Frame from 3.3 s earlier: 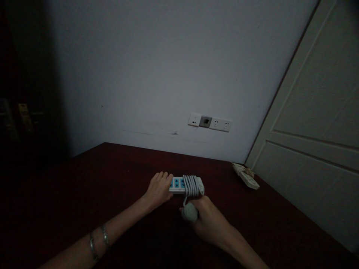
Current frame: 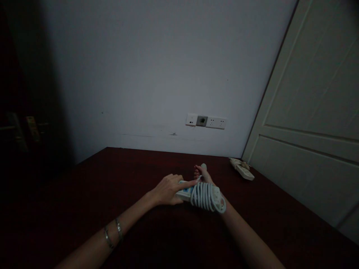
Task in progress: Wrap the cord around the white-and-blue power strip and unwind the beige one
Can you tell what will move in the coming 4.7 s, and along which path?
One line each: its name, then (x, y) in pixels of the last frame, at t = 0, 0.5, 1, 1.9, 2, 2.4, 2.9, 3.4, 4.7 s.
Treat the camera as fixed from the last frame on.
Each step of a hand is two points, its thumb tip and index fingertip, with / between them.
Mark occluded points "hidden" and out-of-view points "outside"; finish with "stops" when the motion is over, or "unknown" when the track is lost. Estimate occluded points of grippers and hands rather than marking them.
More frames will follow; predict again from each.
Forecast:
white-and-blue power strip with cord: (196, 194) (198, 200) (186, 170) (177, 162) (178, 163) (181, 166) (181, 166) (191, 171) (187, 168)
left hand: (186, 200)/(196, 183) (186, 202)/(197, 192) (176, 181)/(180, 164) (174, 175)/(171, 160) (174, 176)/(172, 161) (176, 178)/(174, 161) (175, 178)/(174, 159) (182, 184)/(180, 169) (179, 179)/(178, 165)

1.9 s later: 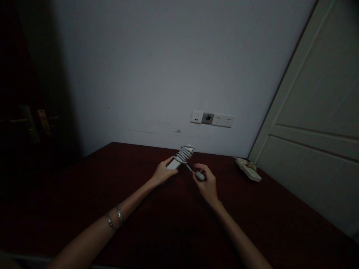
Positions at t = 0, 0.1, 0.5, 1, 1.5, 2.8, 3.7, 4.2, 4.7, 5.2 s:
white-and-blue power strip with cord: (181, 158) (181, 159) (184, 162) (185, 163) (195, 168) (191, 165) (181, 162) (179, 163) (183, 169) (185, 166)
left hand: (177, 171)/(175, 157) (177, 172)/(176, 157) (180, 174)/(178, 158) (178, 175)/(177, 155) (186, 181)/(184, 166) (183, 175)/(181, 161) (174, 173)/(171, 164) (171, 174)/(169, 166) (180, 181)/(175, 173) (183, 180)/(177, 170)
right hand: (194, 173)/(195, 168) (194, 173)/(193, 167) (192, 171)/(191, 168) (188, 174)/(190, 175) (209, 169)/(210, 170) (202, 155)/(205, 160) (189, 184)/(194, 185) (179, 181)/(178, 170) (182, 171)/(185, 165) (191, 172)/(191, 159)

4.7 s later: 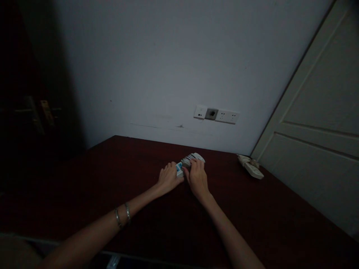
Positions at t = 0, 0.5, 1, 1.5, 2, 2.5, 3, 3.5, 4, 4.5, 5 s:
white-and-blue power strip with cord: (186, 164) (188, 161) (190, 164) (188, 171) (183, 176) (180, 173) (177, 170) (177, 170) (179, 171) (180, 170) (183, 178)
left hand: (182, 176)/(177, 168) (185, 175)/(179, 165) (189, 181)/(182, 169) (185, 167)/(183, 161) (183, 164)/(189, 170) (181, 164)/(186, 169) (178, 160)/(179, 162) (180, 160)/(177, 161) (181, 171)/(178, 160) (183, 174)/(180, 159) (186, 183)/(187, 166)
right hand: (185, 167)/(187, 161) (193, 167)/(193, 155) (198, 169)/(198, 154) (198, 168)/(200, 155) (194, 170)/(196, 158) (190, 168)/(190, 165) (192, 166)/(190, 161) (184, 174)/(185, 159) (185, 174)/(187, 159) (186, 173)/(192, 157) (185, 180)/(199, 155)

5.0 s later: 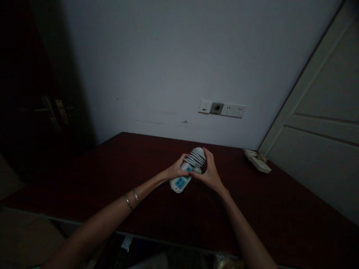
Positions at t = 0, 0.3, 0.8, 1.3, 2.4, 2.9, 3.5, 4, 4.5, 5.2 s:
left hand: (191, 174)/(192, 159) (192, 174)/(191, 159) (190, 171)/(190, 163) (190, 173)/(190, 163) (192, 175)/(190, 163) (191, 174)/(190, 160) (192, 172)/(191, 162) (193, 165)/(193, 165) (193, 166)/(194, 164) (192, 169)/(189, 156)

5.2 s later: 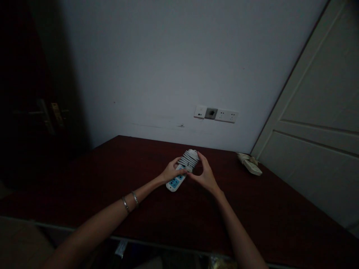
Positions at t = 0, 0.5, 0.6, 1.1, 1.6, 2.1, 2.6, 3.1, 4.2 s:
white-and-blue power strip with cord: (183, 170) (183, 170) (183, 170) (184, 168) (185, 166) (189, 170) (188, 171) (182, 168) (212, 157)
left hand: (187, 172)/(185, 159) (188, 173)/(185, 158) (188, 171)/(185, 158) (188, 172)/(185, 157) (188, 170)/(187, 161) (190, 175)/(190, 165) (191, 174)/(190, 168) (186, 167)/(185, 168) (177, 163)/(180, 164)
right hand: (189, 173)/(197, 152) (190, 173)/(198, 152) (190, 172)/(198, 153) (190, 170)/(192, 160) (191, 168)/(194, 159) (191, 171)/(205, 151) (192, 168)/(202, 153) (191, 165)/(197, 156) (211, 164)/(214, 159)

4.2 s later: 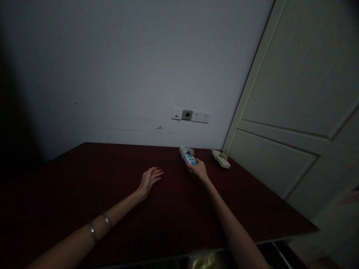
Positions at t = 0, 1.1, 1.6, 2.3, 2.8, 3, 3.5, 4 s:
white-and-blue power strip with cord: (189, 158) (210, 156) stops
left hand: (155, 168)/(158, 169) (155, 171)/(161, 175) (157, 171)/(162, 175) (157, 172)/(162, 175) (158, 172)/(162, 176) (158, 171)/(161, 172) (144, 163)/(144, 160) (146, 166)/(143, 163)
right hand: (189, 165)/(192, 159) (208, 158)/(211, 159) (208, 159)/(212, 159) (209, 162)/(214, 157) (210, 159)/(216, 159) (210, 160)/(217, 157) (178, 165)/(181, 159) (173, 169)/(174, 167)

